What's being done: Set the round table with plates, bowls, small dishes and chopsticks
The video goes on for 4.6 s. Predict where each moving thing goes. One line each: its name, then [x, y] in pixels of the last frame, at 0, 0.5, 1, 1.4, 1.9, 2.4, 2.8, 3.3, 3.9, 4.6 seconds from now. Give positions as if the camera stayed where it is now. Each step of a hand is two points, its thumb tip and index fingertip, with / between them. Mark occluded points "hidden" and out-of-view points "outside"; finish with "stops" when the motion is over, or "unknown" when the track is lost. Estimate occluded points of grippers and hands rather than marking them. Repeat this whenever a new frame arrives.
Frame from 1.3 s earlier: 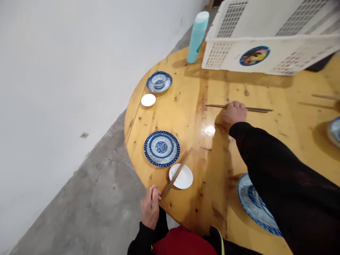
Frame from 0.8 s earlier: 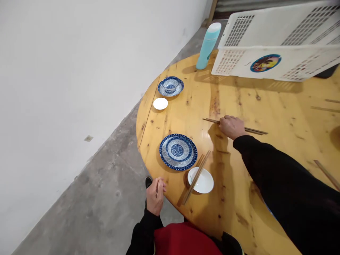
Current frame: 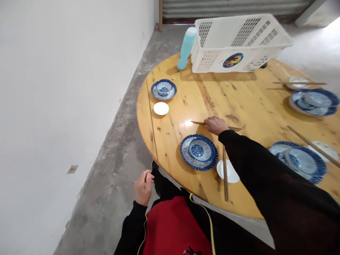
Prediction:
pair of brown wooden chopsticks: [217, 125] [217, 110] [199, 103] [191, 108] [178, 111] [170, 112] [167, 104] [164, 107] stops
left hand: [149, 173]/[152, 173] [156, 137]/[159, 140] [181, 115]/[185, 109] [184, 114]/[188, 116] [175, 117]/[171, 120] [151, 117]/[150, 123] [151, 107]/[148, 111] [149, 107]/[147, 110] [147, 113]/[147, 115] [148, 110]/[147, 110]
right hand: [206, 125]/[206, 126] [211, 108]/[210, 110] [199, 99]/[199, 104] [188, 102]/[188, 107] [181, 101]/[180, 108] [177, 107]/[178, 111] [174, 103]/[176, 105] [174, 106]/[177, 108] [170, 101]/[173, 105] [175, 108]/[175, 110]

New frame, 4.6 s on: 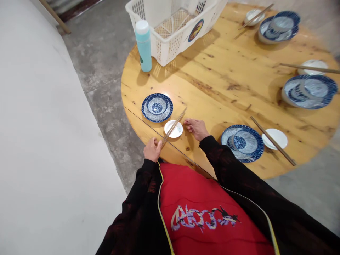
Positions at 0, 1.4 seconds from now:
left hand: [160, 141]/[158, 141] [163, 130]/[162, 128]
right hand: [185, 119]/[186, 122] [197, 139]/[195, 144]

